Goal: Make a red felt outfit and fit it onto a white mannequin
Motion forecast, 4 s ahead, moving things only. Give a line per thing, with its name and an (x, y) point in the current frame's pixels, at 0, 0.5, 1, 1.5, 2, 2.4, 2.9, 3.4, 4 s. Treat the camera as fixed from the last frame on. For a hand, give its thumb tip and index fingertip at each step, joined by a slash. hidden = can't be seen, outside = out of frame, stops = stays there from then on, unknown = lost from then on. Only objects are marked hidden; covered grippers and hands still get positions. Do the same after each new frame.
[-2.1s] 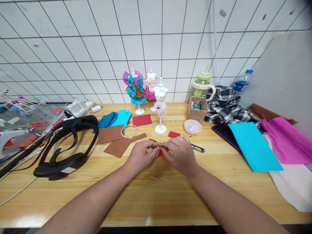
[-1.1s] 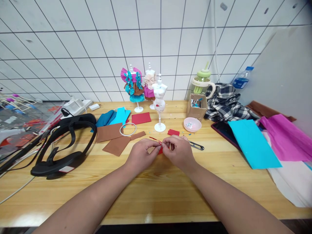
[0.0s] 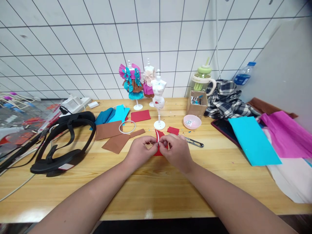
red felt piece with taped edge: (160, 142) (159, 152) (161, 146) (155, 136) (158, 133) (166, 148) (165, 143) (161, 143) (160, 147)
thin white tape backing strip: (158, 136) (166, 137) (185, 128) (182, 132) stops
left hand: (157, 144)/(159, 147) (159, 148)/(159, 150) (156, 139)/(157, 140) (152, 134)/(153, 126) (147, 137)/(151, 124) (155, 145)/(156, 144) (166, 149)/(161, 143) (155, 143)/(155, 135) (153, 144)/(155, 144)
right hand: (161, 144)/(160, 145) (172, 136)/(171, 136) (189, 128)/(189, 128) (181, 129)/(179, 129) (167, 138)/(170, 138) (170, 144)/(168, 139) (169, 139)/(166, 133) (172, 136)/(169, 130) (167, 145)/(166, 143)

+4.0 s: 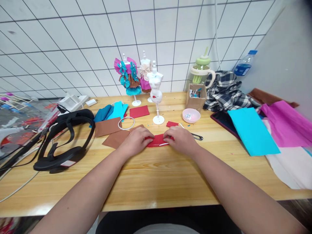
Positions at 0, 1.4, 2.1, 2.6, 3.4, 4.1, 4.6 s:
long brown felt strip: (137, 127) (155, 132) (155, 139) (157, 136) (156, 140) (155, 137) (148, 139)
left hand: (152, 139)/(155, 138) (153, 133)/(152, 136) (159, 141)/(161, 144) (158, 140)/(159, 136) (152, 134)/(153, 133) (151, 140)/(151, 147) (142, 148)/(149, 147)
right hand: (166, 139)/(165, 138) (160, 138)/(161, 125) (161, 140)/(159, 131) (161, 138)/(160, 137) (158, 141)/(161, 141) (168, 137)/(168, 137) (172, 133)/(173, 133)

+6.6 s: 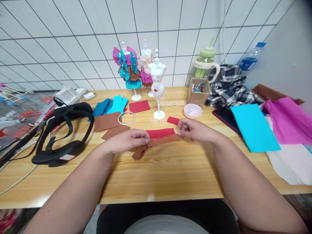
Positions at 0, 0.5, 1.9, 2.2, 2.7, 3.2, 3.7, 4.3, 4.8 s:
long brown felt strip: (149, 143) (126, 121) (154, 133) (155, 131) (155, 132) (153, 135) (153, 137) (147, 146) (121, 132)
short brown felt strip: hidden hidden hidden hidden hidden hidden hidden (158, 131) (153, 140)
black thread snips: hidden (186, 130) (157, 135) (158, 136) hidden hidden hidden hidden (185, 124)
left hand: (151, 142)/(147, 146) (125, 110)/(127, 113) (157, 135)/(157, 126) (157, 137)/(158, 127) (158, 137)/(158, 128) (158, 139)/(159, 130) (158, 140)/(160, 132) (154, 140)/(157, 127) (116, 114)/(117, 111)
right hand: (179, 134)/(181, 132) (189, 134)/(190, 133) (161, 133)/(163, 141) (159, 134)/(160, 140) (158, 135)/(160, 142) (158, 135)/(163, 145) (158, 136)/(156, 142) (167, 126)/(167, 133) (185, 126)/(188, 122)

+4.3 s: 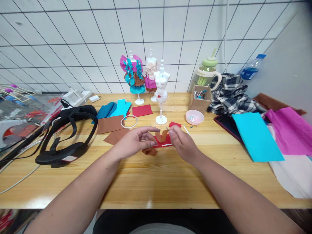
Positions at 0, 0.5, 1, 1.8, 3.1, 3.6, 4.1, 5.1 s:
red felt piece with taped edge: (162, 141) (162, 141) (155, 135) (161, 136) (155, 139) (154, 132) (150, 129) (160, 136)
long brown felt strip: (150, 150) (124, 135) (130, 134) (108, 114) (111, 131) stops
short brown felt strip: (161, 136) (156, 144) (156, 144) (156, 144) (167, 157) (168, 160) (167, 161) (175, 141)
black thread snips: hidden (187, 130) (196, 133) stops
left hand: (156, 144)/(159, 132) (120, 117)/(121, 114) (126, 139)/(126, 139) (138, 126)/(140, 124) (151, 138)/(150, 132) (148, 134)/(150, 125) (140, 133)/(146, 134) (158, 147)/(159, 148)
right hand: (169, 132)/(169, 138) (187, 131)/(190, 128) (164, 147)/(164, 137) (173, 134)/(174, 134) (169, 148)/(170, 149) (169, 143)/(172, 145) (167, 145)/(172, 146) (181, 122)/(183, 124)

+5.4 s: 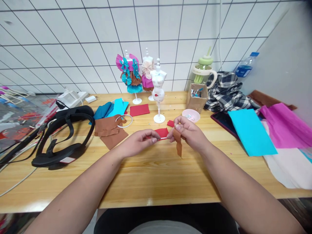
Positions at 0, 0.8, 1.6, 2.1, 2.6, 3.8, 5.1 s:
short brown felt strip: (178, 141) (176, 144) (164, 156) (158, 151) (155, 147) (158, 145) (157, 144)
right hand: (174, 125)/(177, 126) (177, 128)/(177, 130) (160, 156)/(154, 141) (169, 147)/(164, 151) (161, 150)/(160, 151) (167, 143)/(166, 139) (167, 143)/(166, 143)

